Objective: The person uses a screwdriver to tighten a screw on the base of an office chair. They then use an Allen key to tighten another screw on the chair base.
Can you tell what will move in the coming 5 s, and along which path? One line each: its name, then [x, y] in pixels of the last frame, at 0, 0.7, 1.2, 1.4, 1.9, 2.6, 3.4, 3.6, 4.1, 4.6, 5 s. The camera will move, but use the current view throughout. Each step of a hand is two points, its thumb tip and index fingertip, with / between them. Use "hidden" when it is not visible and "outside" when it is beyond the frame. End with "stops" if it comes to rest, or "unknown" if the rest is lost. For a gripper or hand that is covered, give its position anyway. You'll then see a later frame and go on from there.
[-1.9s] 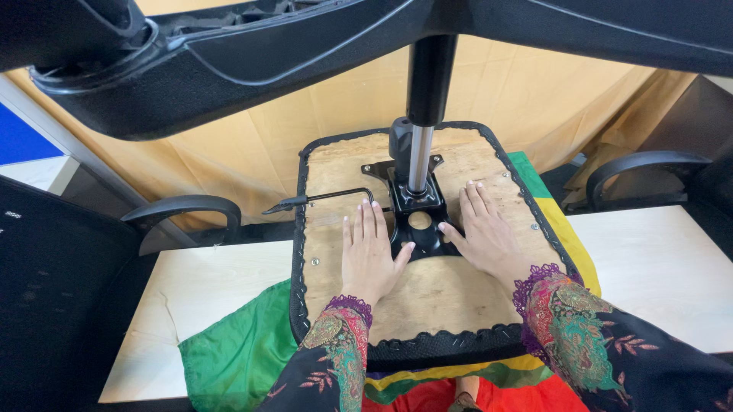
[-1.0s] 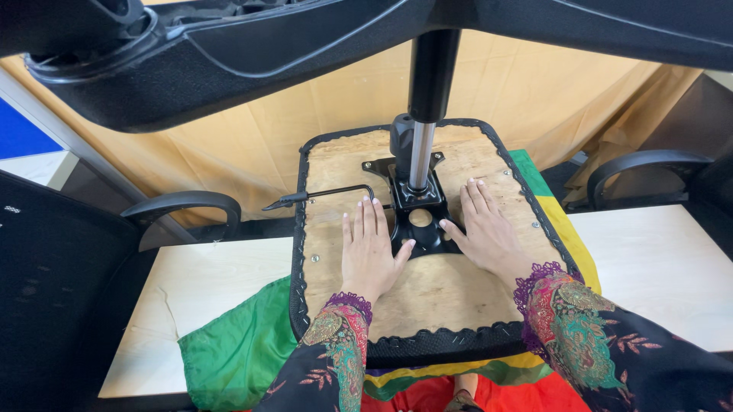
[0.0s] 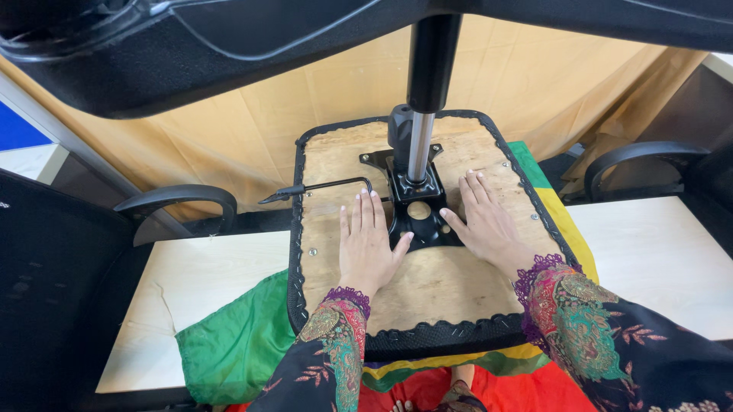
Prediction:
black-handled screwdriver: hidden [491, 231] [499, 178] [495, 130] [475, 110] [462, 108] stops
left hand: [410, 234]/[371, 193] [407, 230]/[368, 190] [407, 223]/[365, 187] [405, 226]/[365, 186] [402, 222]/[369, 189] [408, 210]/[372, 195] [424, 178]/[413, 162] [424, 179]/[413, 162] [421, 179]/[411, 160] stops
right hand: [444, 212]/[465, 176] [464, 200]/[481, 178] [487, 140]/[504, 121] [496, 91]/[517, 70] [478, 92]/[507, 59] [464, 93]/[481, 58] [453, 76]/[461, 56] [453, 75]/[462, 65] [457, 76]/[461, 60] [474, 71]/[467, 62] [468, 69]/[466, 62]

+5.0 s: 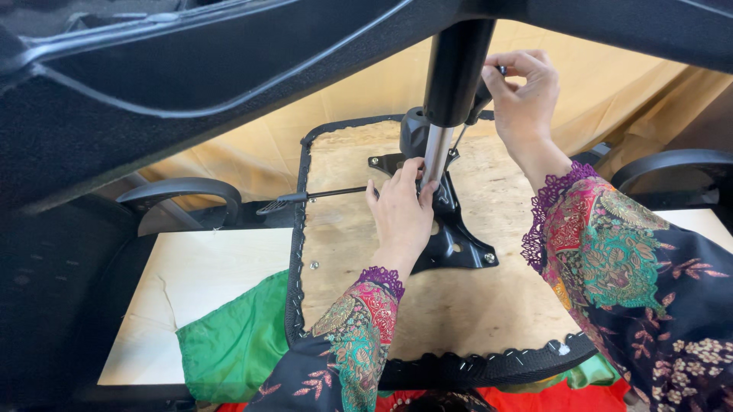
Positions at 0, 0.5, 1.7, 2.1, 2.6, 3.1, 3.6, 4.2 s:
right hand: [489, 70]/[487, 62] [481, 72]/[483, 62] [477, 69]/[473, 62] [481, 71]/[478, 68] [476, 73]/[476, 70] [480, 73]/[470, 64] [486, 74]/[474, 69] [492, 77]/[483, 65]

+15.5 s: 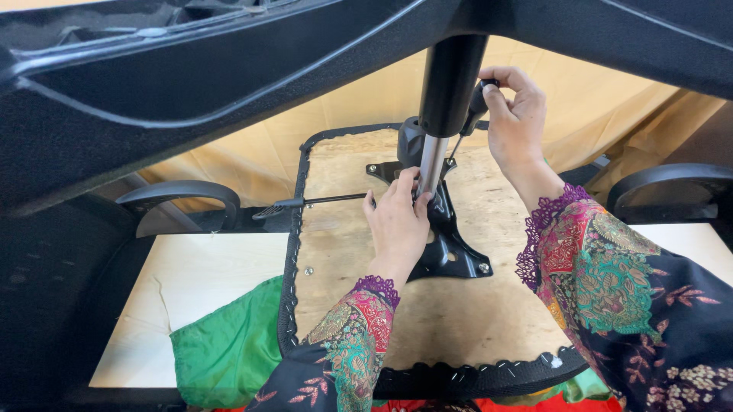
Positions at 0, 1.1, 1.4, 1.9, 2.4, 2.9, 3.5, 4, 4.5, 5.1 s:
right hand: [487, 87]/[479, 78] [473, 91]/[474, 85] [484, 90]/[479, 78] [473, 90]/[473, 86] [482, 91]/[476, 85] [482, 90]/[472, 79] [483, 90]/[474, 83] [465, 90]/[465, 90] [475, 89]/[470, 82] [484, 93]/[473, 82]

